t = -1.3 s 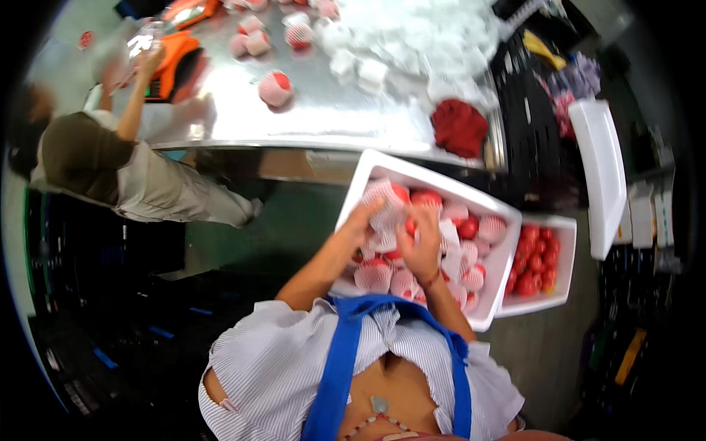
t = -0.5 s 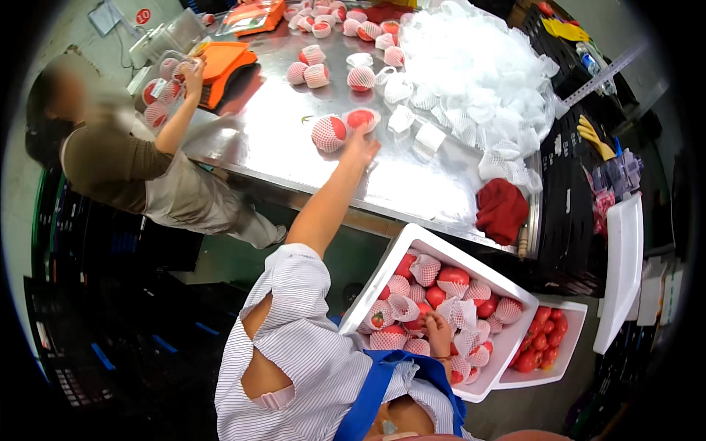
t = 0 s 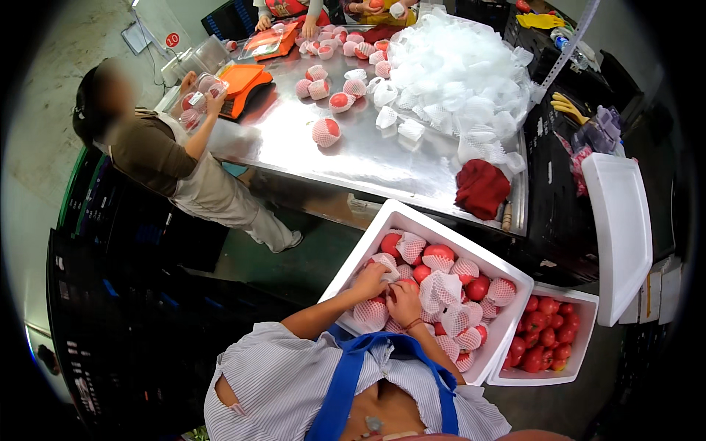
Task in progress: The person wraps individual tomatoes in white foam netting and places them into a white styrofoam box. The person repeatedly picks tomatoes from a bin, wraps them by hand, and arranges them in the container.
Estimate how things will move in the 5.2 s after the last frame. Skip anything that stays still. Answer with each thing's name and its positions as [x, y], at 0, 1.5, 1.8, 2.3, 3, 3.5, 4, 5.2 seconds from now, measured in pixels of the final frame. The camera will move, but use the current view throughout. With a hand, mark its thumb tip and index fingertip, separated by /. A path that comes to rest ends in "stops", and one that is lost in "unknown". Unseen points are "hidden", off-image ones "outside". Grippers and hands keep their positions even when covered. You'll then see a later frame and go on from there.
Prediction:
orange-red tomato: hidden [406, 288] [400, 289] [395, 276] [387, 264] [381, 261] [401, 277] [404, 288]
white foam net sleeve: hidden [403, 292] [403, 297] [410, 293] [423, 275] [424, 273] hidden [401, 322]
left hand: [387, 283]/[389, 272] [404, 277]/[403, 272] [396, 275]/[408, 276] [390, 270]/[407, 261] [380, 245]/[396, 239] [376, 245]/[401, 258] [389, 261]/[401, 248] [396, 305]/[412, 266]
right hand: [390, 297]/[393, 287] [396, 301]/[409, 272] [399, 305]/[419, 272] [407, 301]/[423, 278] [417, 273]/[424, 259] [434, 283]/[431, 261] [412, 269]/[414, 251] [433, 275]/[405, 271]

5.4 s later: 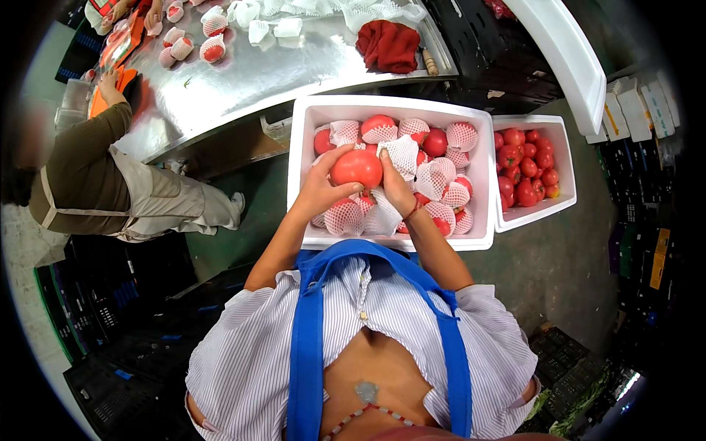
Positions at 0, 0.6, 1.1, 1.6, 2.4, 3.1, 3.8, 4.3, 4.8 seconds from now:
orange-red tomato: [356, 171] [454, 177] [514, 192] stops
white foam net sleeve: [383, 213] [444, 221] [382, 217] [403, 211] hidden hidden hidden hidden hidden
large red tomato: hidden [348, 218] [348, 217] [344, 215] [358, 177] [329, 161] [361, 165] [341, 159] [360, 152]
white foam net sleeve: hidden [348, 218] [348, 217] [344, 215] [360, 180] [362, 168] [370, 194] [375, 178] [377, 195]
left hand: [360, 189]/[350, 148] [357, 186]/[360, 174] [342, 222]/[341, 198] [343, 230]/[334, 202] [335, 166]/[353, 166] [309, 162]/[328, 144] [350, 170]/[346, 140] [313, 147]/[337, 145] [339, 167]/[338, 153]
right hand: [386, 149]/[357, 165] [476, 178]/[450, 174] [361, 196]/[361, 175] [349, 234]/[343, 196] [374, 172]/[367, 157] [358, 187]/[362, 143] [374, 163]/[365, 143] [360, 171]/[369, 141] [372, 160]/[365, 137]

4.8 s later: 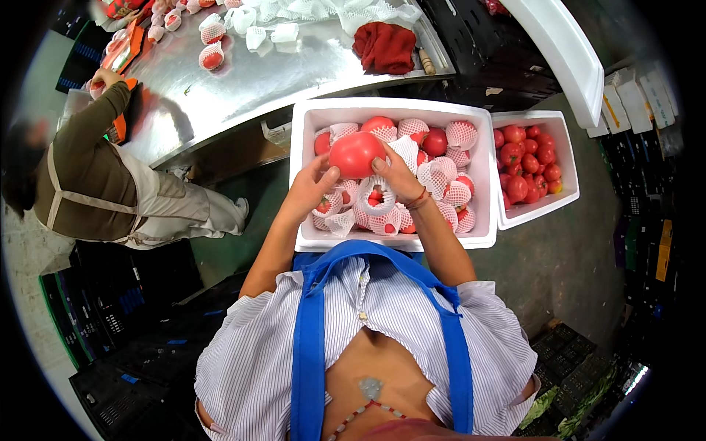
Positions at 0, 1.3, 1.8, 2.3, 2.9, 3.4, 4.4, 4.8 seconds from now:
large red tomato: [357, 154] [325, 158] [319, 177] [314, 190] [337, 198] [337, 180] [312, 177] [303, 160]
white foam net sleeve: [376, 196] [386, 175] [375, 157] [356, 169] [344, 174] [336, 170] [313, 178] [305, 167]
left hand: [338, 169]/[337, 156] [298, 146]/[321, 140] [306, 160]/[339, 155] [305, 162]/[336, 159] [334, 169]/[345, 167] [325, 165]/[348, 160] [285, 168]/[321, 156] [276, 158]/[306, 143]
right hand: [370, 161]/[364, 139] [397, 136]/[379, 135] [396, 121]/[378, 117] [373, 139]/[355, 152] [357, 183]/[347, 165] [361, 192]/[348, 184] [348, 162]/[343, 157] [344, 180]/[344, 169]

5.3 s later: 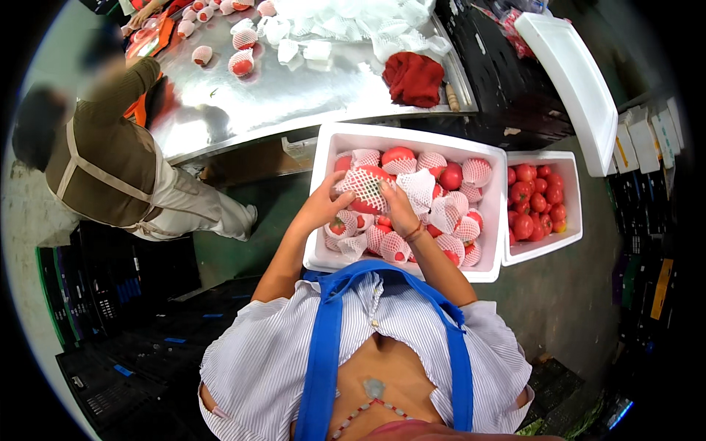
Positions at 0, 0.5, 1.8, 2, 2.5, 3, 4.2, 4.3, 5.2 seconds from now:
large red tomato: [365, 190] [301, 143] [278, 47] [275, 33] stops
white foam net sleeve: [363, 189] [301, 138] [278, 47] [274, 33] stops
red tomato: [340, 225] [340, 225] [362, 204] [368, 203] [374, 215] [388, 207] [437, 218] [443, 220] [438, 211]
white foam net sleeve: [340, 225] [340, 225] [367, 207] [374, 201] [409, 217] [441, 211] hidden hidden [462, 204]
left hand: [354, 195]/[344, 175] [283, 135]/[305, 135] [367, 215]/[365, 187] [371, 217]/[374, 193] [359, 195]/[385, 199] [392, 188]/[405, 199] [434, 206]/[446, 217] [439, 206]/[453, 218] [429, 208]/[442, 199]
right hand: [380, 184]/[371, 180] [398, 200]/[395, 193] [377, 197]/[371, 210] [387, 195]/[380, 206] [429, 198]/[411, 193] [437, 215]/[441, 217] [437, 221]/[446, 206] [463, 215]/[457, 213] [459, 211]/[455, 194]

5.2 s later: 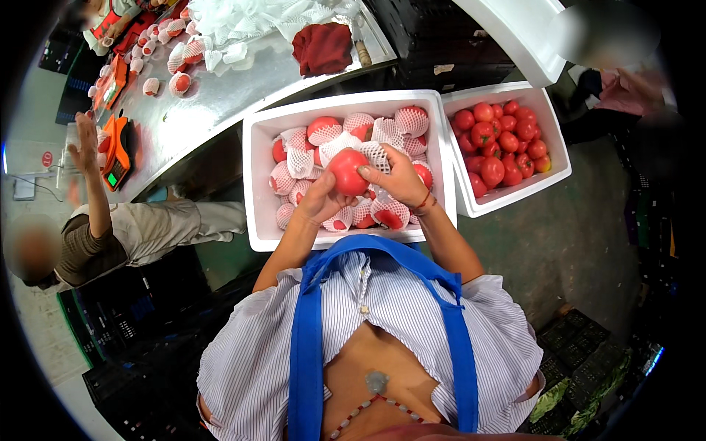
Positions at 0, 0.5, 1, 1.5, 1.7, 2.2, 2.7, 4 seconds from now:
red tomato: [349, 172] [341, 167] [344, 171] [352, 169] [343, 163] [366, 163] [356, 173] [351, 172]
left hand: [326, 171]/[355, 158] [313, 162]/[349, 153] [326, 172]/[349, 155] [340, 182]/[350, 150] [324, 171]/[347, 154] [354, 180]/[349, 151] [369, 198]/[344, 155] [344, 173]/[344, 151]
right hand: [364, 167]/[363, 150] [371, 161]/[363, 150] [358, 163]/[358, 145] [376, 158]/[366, 146] [378, 155]/[369, 145] [388, 153]/[376, 147] [383, 166]/[374, 149] [376, 173]/[381, 167]

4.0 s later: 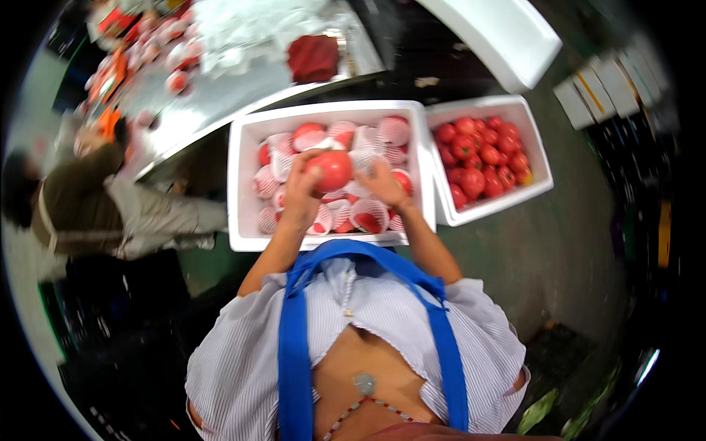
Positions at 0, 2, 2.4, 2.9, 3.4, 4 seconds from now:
red tomato: hidden [312, 206] [310, 207] [267, 177] [275, 170] [280, 162]
white foam net sleeve: hidden [312, 203] [311, 207] [316, 191] [295, 187] [286, 194]
left hand: [322, 171]/[323, 152] [315, 208]/[310, 188] [296, 193]/[315, 192] [260, 183]/[270, 166] [249, 172]/[267, 164] [255, 166]/[264, 149]
right hand: [355, 177]/[360, 172] [320, 204]/[317, 191] [313, 207]/[309, 198] [319, 187]/[312, 172] [283, 150]/[277, 159] [286, 154]/[268, 168]

